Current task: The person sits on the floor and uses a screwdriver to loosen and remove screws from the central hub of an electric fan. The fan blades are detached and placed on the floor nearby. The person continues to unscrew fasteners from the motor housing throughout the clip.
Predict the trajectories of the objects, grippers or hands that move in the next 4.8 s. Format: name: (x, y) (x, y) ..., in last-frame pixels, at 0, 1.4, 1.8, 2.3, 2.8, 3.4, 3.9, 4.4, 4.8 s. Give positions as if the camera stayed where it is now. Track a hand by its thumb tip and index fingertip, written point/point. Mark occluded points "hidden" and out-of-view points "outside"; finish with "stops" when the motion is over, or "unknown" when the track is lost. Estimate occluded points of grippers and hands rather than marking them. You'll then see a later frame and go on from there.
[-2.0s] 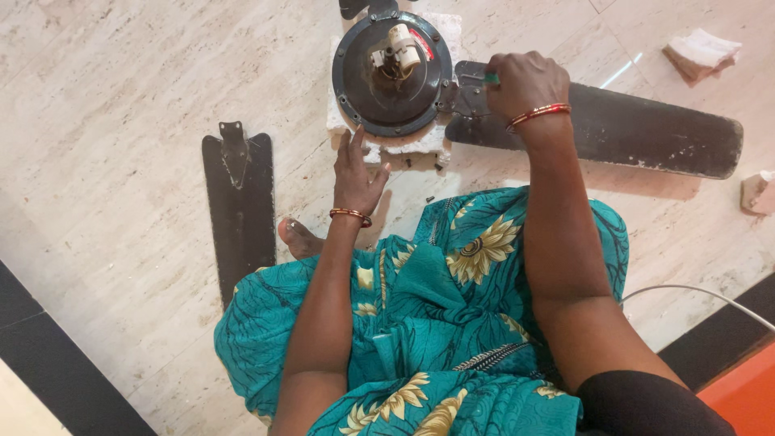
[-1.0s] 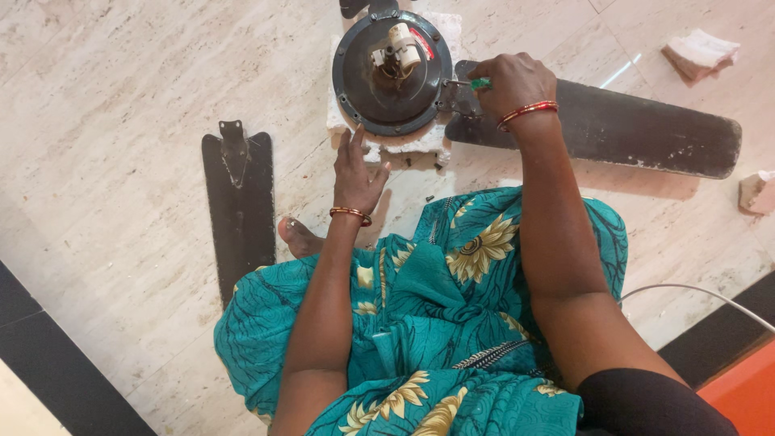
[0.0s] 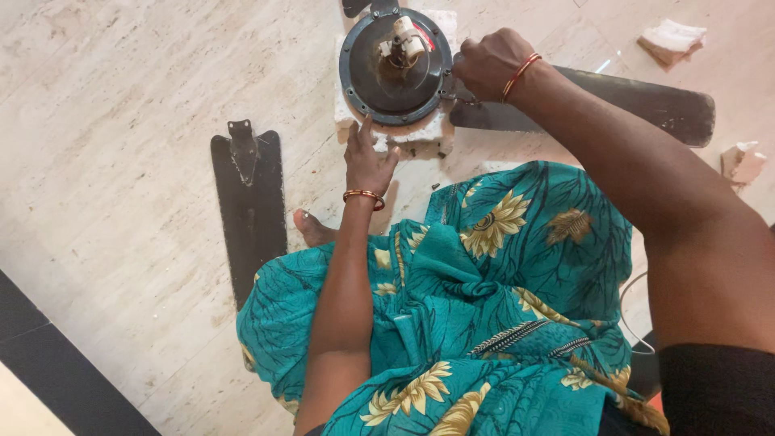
green-handled screwdriver: (459, 64) (493, 43) (487, 35) (480, 34) (480, 32) (475, 34) stops
right hand: (469, 75)/(472, 72) (493, 44)/(511, 21) (488, 32)/(501, 8) (483, 31)/(492, 5) (485, 31)/outside (477, 36)/(480, 2) (476, 37)/(476, 3) (480, 38)/(472, 14) (453, 34)/(481, 18)

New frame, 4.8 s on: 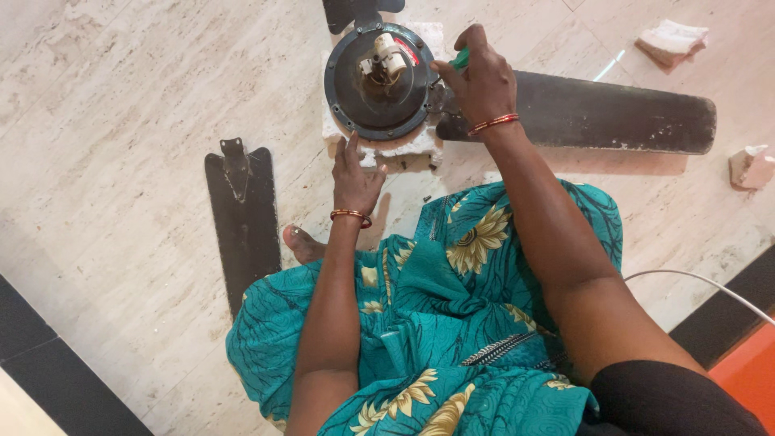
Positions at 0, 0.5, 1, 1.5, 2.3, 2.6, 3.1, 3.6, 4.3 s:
green-handled screwdriver: (457, 63) (457, 58) (450, 59) (456, 59) (566, 72) (571, 68) (560, 67) (479, 70) (459, 74)
left hand: (384, 168)/(354, 133) (387, 170)/(356, 133) (386, 169)/(356, 133) (384, 168)/(355, 134) (428, 86)/(426, 71) (432, 82)/(429, 79) (432, 83)/(422, 79) (428, 91)/(423, 78) (427, 89)/(424, 73)
right hand: (434, 63)/(462, 47) (445, 58)/(461, 37) (442, 61)/(448, 44) (442, 58)/(462, 41) (569, 55)/(587, 61) (580, 48)/(594, 56) (559, 51)/(576, 54) (473, 70)/(486, 62) (462, 69)/(469, 60)

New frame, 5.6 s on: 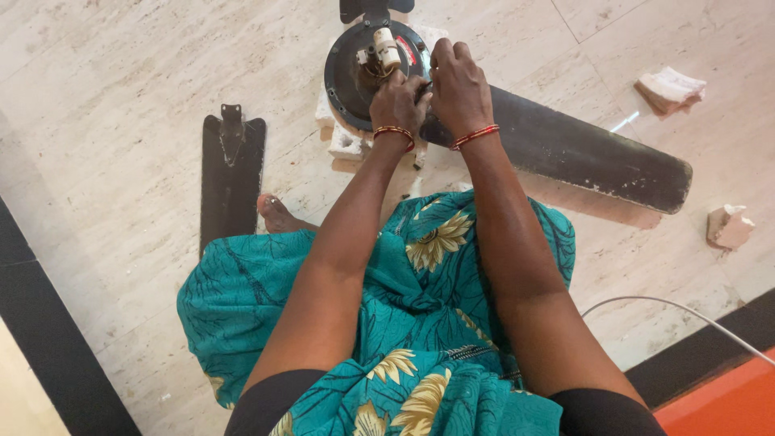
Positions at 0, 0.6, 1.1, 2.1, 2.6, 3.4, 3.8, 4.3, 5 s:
green-handled screwdriver: (431, 80) (429, 66) (435, 72) (433, 63) (439, 61) (440, 59) (442, 67) stops
left hand: (429, 97)/(425, 83) (431, 74)/(437, 48) (437, 76)/(438, 62) (434, 72)/(426, 64) (444, 73)/(437, 59) (442, 76)/(434, 60) (447, 74)/(429, 65) (439, 81)/(434, 70) (439, 69)/(430, 64)
right hand: (435, 73)/(438, 60) (431, 60)/(435, 44) (437, 53)/(445, 30) (428, 56)/(437, 43) (440, 58)/(443, 44) (449, 57)/(444, 46) (443, 57)/(445, 41) (444, 65)/(440, 56) (442, 55)/(454, 51)

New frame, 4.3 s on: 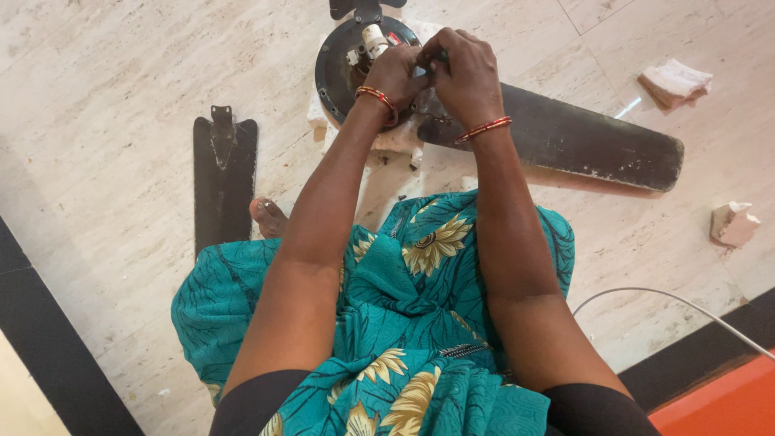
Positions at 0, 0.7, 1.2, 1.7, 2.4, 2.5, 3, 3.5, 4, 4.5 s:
right hand: (437, 61)/(433, 52) (435, 51)/(447, 47) (436, 56)/(448, 52) (432, 46)/(451, 33) (434, 47)/(456, 39) (434, 48)/(457, 40) (435, 49)/(451, 42) (437, 60)/(429, 42) (433, 59)/(439, 45) (435, 65)/(440, 51)

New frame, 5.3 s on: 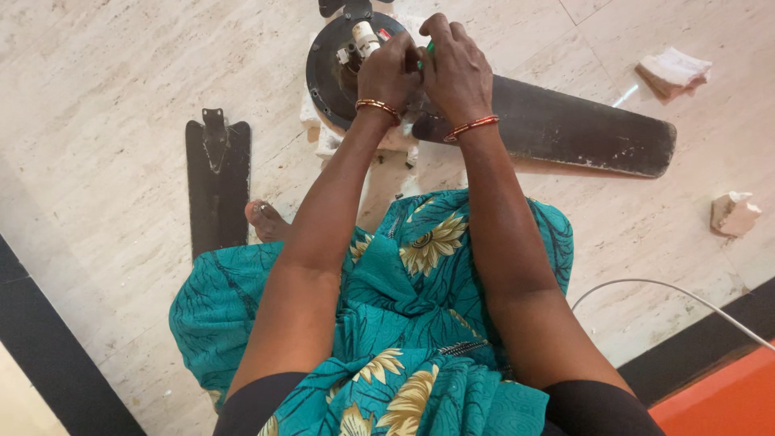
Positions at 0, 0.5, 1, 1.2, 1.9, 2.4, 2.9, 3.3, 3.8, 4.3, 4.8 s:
green-handled screwdriver: (425, 57) (425, 61) (444, 55) (480, 36) (474, 49) (446, 58) (443, 63) (443, 63) (441, 58) (440, 61) (436, 56)
left hand: (420, 65)/(411, 57) (423, 69)/(413, 56) (425, 78)/(415, 50) (414, 82)/(417, 69) (431, 91)/(418, 77) (343, 215)/(334, 203) (362, 187)/(350, 163) (357, 179)/(348, 163) (361, 180)/(350, 162) stops
right hand: (424, 51)/(430, 32) (427, 57)/(431, 44) (447, 45)/(450, 39) (481, 30)/(487, 20) (473, 43)/(479, 28) (446, 53)/(452, 44) (436, 52)/(448, 49) (435, 51)/(451, 48) (434, 45)/(451, 44) (436, 47)/(452, 46) (428, 45)/(440, 38)

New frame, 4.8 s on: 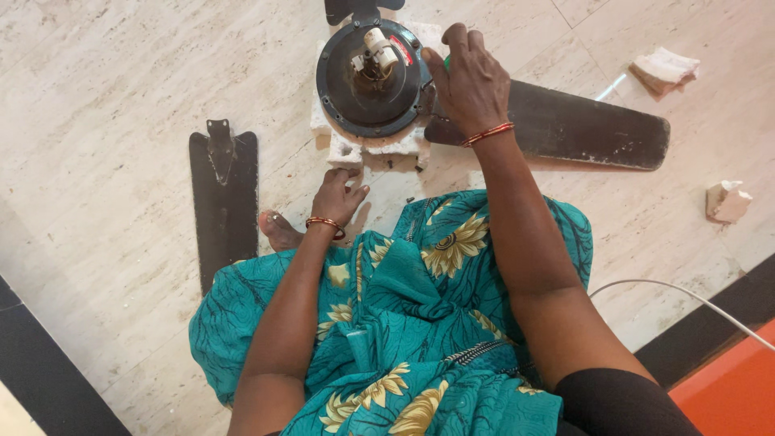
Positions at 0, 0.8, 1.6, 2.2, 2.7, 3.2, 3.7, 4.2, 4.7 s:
green-handled screwdriver: (446, 64) (442, 66) (451, 58) (459, 58) (461, 59) (464, 54) (458, 59) (453, 63) (451, 62)
right hand: (438, 54)/(450, 47) (439, 53)/(449, 25) (452, 47)/(457, 24) (463, 33)/(482, 26) (462, 32)/(489, 32) (471, 24)/(497, 26) (462, 31)/(488, 30) (453, 37)/(477, 34) (452, 38)/(476, 34)

